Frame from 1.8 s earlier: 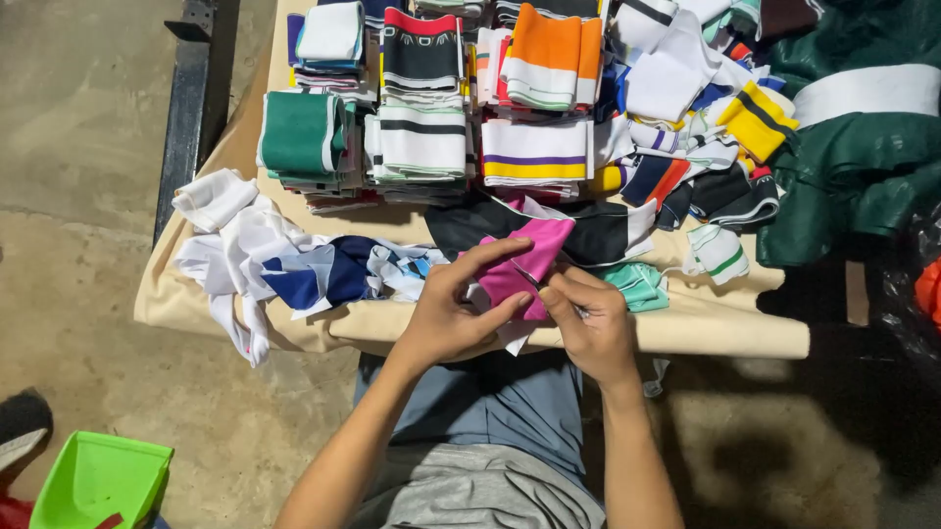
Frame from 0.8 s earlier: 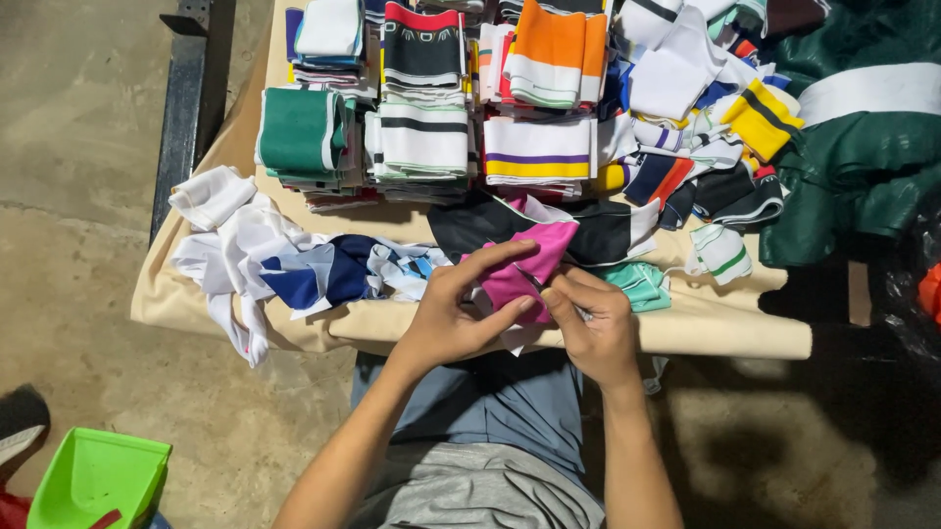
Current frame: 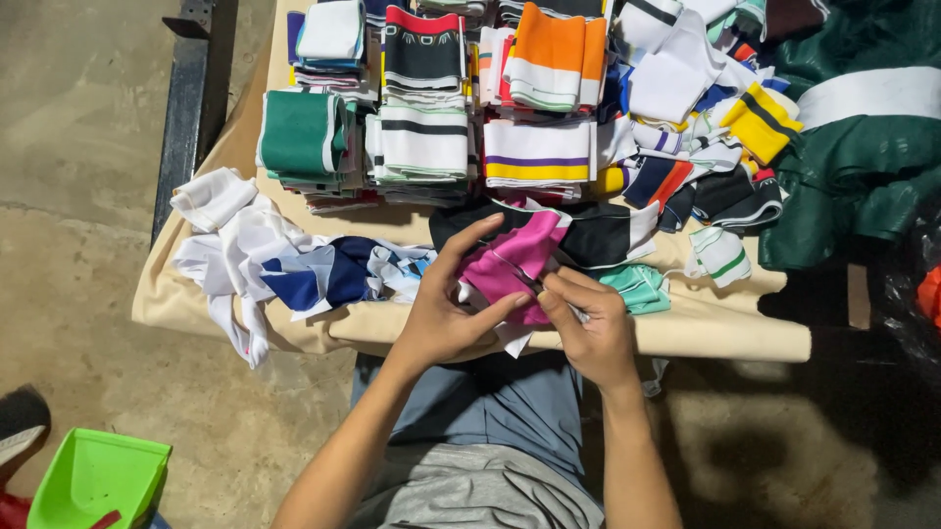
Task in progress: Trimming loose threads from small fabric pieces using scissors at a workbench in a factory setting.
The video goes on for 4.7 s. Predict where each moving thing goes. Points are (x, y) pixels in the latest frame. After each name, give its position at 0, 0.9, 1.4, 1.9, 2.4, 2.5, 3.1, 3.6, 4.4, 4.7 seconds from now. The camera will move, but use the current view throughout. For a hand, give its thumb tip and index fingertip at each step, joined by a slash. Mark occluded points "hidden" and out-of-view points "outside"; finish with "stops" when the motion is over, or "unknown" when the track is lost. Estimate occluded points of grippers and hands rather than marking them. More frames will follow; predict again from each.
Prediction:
pink, black and white fabric piece: (526, 256) (528, 256) (529, 256) (530, 256) (530, 256) (530, 256) (522, 261) (533, 256) (550, 273) (533, 273)
small thread snips: (545, 292) (544, 295) (545, 294) (545, 296) (551, 296) (551, 296) (585, 300) (614, 293) (643, 290) (618, 297)
left hand: (521, 298)/(492, 215) (525, 302)/(498, 216) (524, 301)/(499, 216) (530, 308)/(514, 226) (533, 312)/(515, 228) (522, 296)/(507, 221) (502, 272)/(475, 210) (497, 272)/(444, 195) (487, 266)/(502, 246) (459, 293)/(454, 287)
right hand: (543, 297)/(535, 281) (544, 301)/(534, 281) (546, 296)/(530, 279) (548, 297)/(532, 282) (551, 294)/(535, 279) (550, 294)/(534, 280) (562, 321)/(548, 299) (578, 296)/(579, 302) (622, 320)/(626, 314) (588, 327)/(598, 322)

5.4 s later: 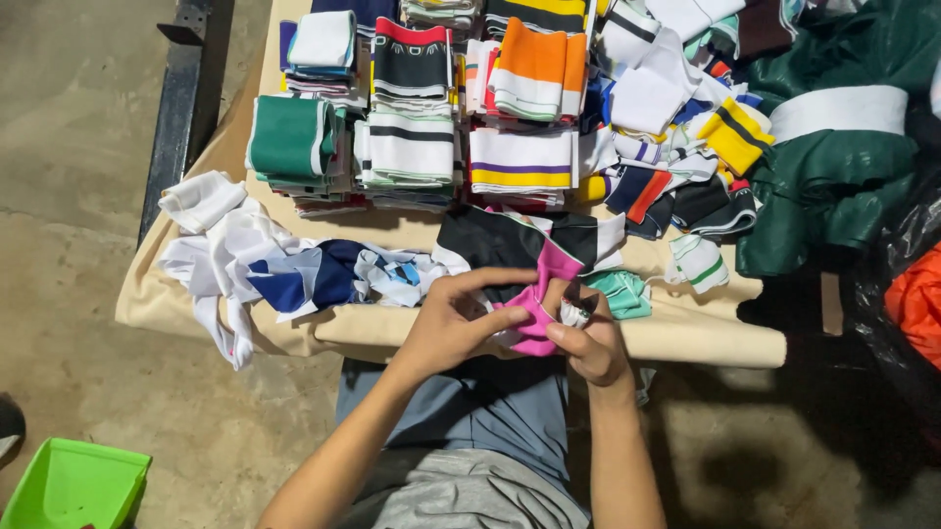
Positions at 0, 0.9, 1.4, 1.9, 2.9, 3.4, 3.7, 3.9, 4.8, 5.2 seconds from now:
pink, black and white fabric piece: (529, 264) (523, 268) (506, 263) (509, 265) stops
small thread snips: (578, 312) (561, 299) (536, 295) (533, 304) stops
left hand: (532, 316)/(533, 274) (506, 290)/(507, 264) (490, 279)/(475, 236) (503, 294)/(489, 246) (510, 308)/(497, 260) (510, 309)/(500, 263) (509, 311)/(500, 264) (506, 307)/(496, 261) (501, 302)/(481, 255) (506, 306)/(489, 259)
right hand: (540, 327)/(544, 329) (529, 304)/(531, 310) (531, 284)/(495, 302) (526, 294)/(510, 316) (527, 305)/(515, 312) (528, 304)/(517, 317) (525, 307)/(513, 312) (524, 308)/(507, 302) stops

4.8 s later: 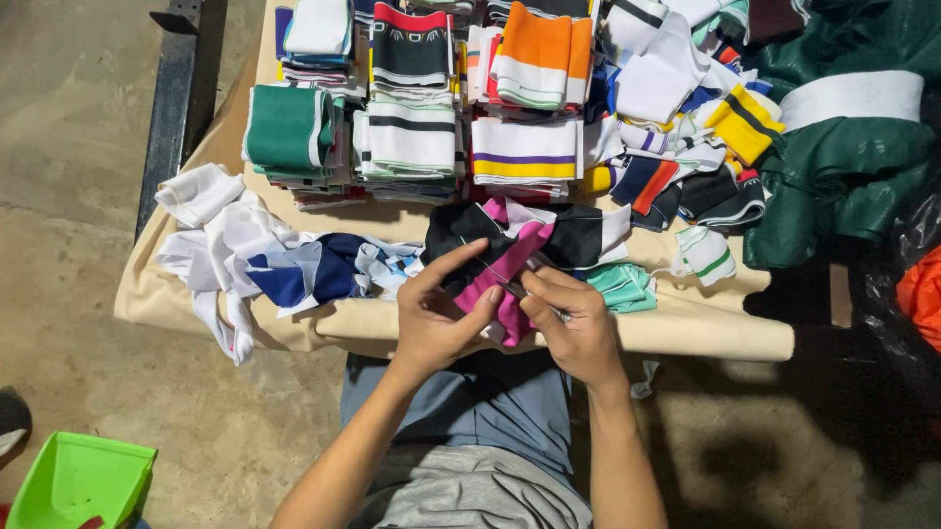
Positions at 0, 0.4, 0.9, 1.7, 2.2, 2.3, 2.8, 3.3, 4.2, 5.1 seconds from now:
left hand: (500, 290)/(480, 241) (505, 294)/(488, 245) (503, 295)/(488, 246) (507, 295)/(495, 251) (508, 297)/(495, 252) (505, 293)/(491, 247) (506, 294)/(492, 248) (509, 298)/(495, 250) (509, 302)/(497, 245) (512, 307)/(502, 249)
right hand: (520, 298)/(507, 285) (525, 295)/(508, 285) (524, 293)/(505, 287) (525, 295)/(512, 303) (525, 295)/(512, 297) (524, 295)/(511, 303) (526, 294)/(513, 299) (527, 292)/(514, 301) (530, 296)/(521, 313) (525, 295)/(538, 329)

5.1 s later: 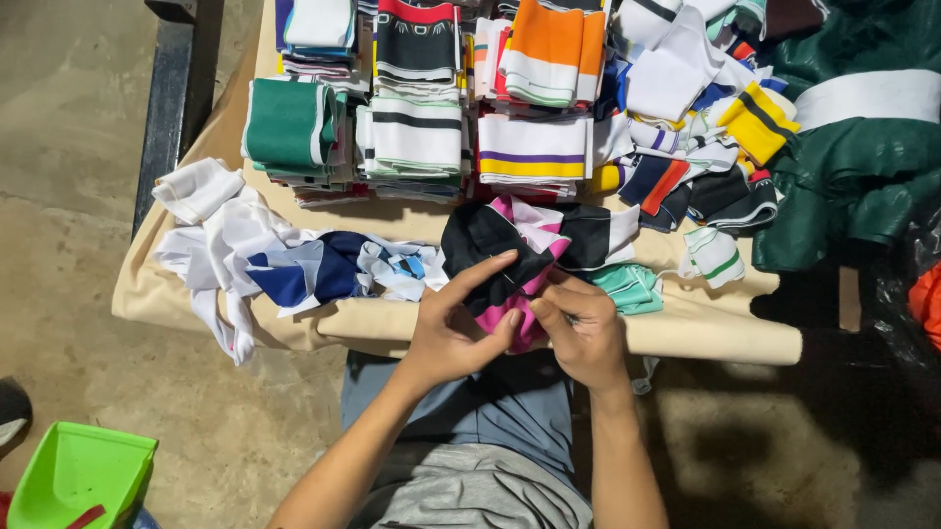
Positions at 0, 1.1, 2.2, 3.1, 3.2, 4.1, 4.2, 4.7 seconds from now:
left hand: (519, 310)/(510, 252) (518, 303)/(510, 252) (508, 300)/(478, 234) (515, 304)/(496, 242) (517, 307)/(497, 244) (516, 307)/(499, 246) stops

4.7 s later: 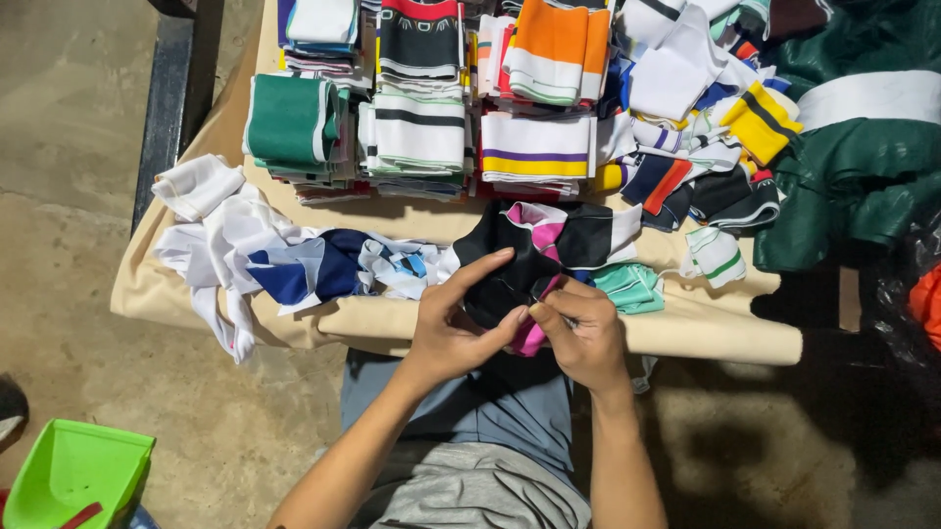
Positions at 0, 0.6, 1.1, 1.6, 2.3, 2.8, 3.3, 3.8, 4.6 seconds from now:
small thread snips: (547, 307) (547, 307) (546, 305) (547, 302) (546, 306) (546, 302) (584, 312) (597, 262) (612, 260)
left hand: (519, 309)/(506, 249) (524, 314)/(514, 253) (523, 312)/(518, 252) (510, 294)/(501, 245) (515, 300)/(494, 242) (488, 272)/(473, 235) (467, 251)/(449, 219) (516, 271)/(506, 248) (533, 290)/(552, 280)
right hand: (534, 300)/(548, 340) (531, 303)/(541, 337) (529, 296)/(543, 334) (541, 297)/(554, 334) (533, 304)/(547, 335) (545, 289)/(535, 316) (545, 310)/(546, 319) (572, 244)/(568, 259) (589, 239)/(584, 243)

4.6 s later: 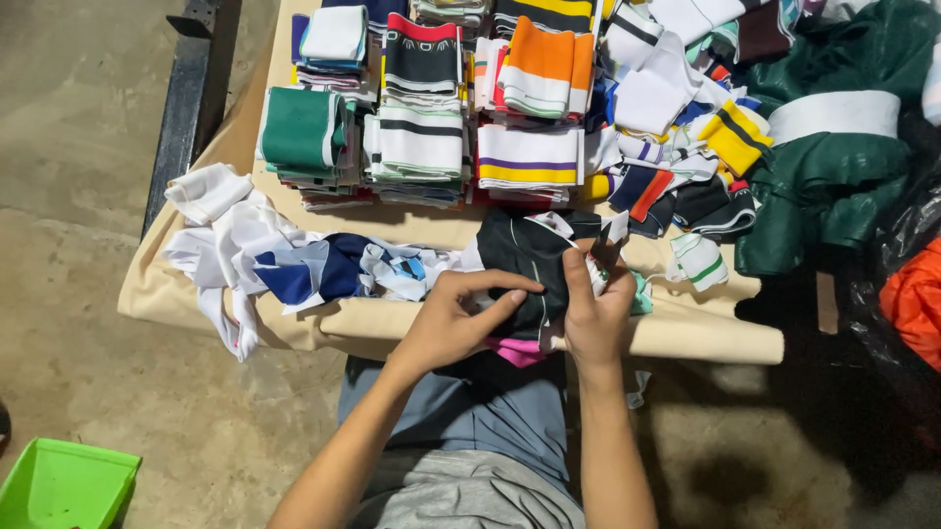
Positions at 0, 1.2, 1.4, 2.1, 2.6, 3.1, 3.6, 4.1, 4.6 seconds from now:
pink, black and white fabric piece: (529, 273) (508, 269) stops
small thread snips: (598, 267) (534, 317) (531, 315) (525, 314) (526, 317) (523, 315) (524, 313) (520, 310) (515, 305)
left hand: (523, 294)/(542, 285) (496, 277)/(481, 238) (504, 281)/(489, 242) (508, 292)/(490, 247) (503, 291)/(485, 244) stops
right hand: (576, 247)/(572, 252) (541, 296)/(531, 348) (535, 297)/(516, 343) (531, 292)/(511, 327) (528, 297)/(506, 321) (523, 307)/(501, 286) (522, 307)/(503, 279) stops

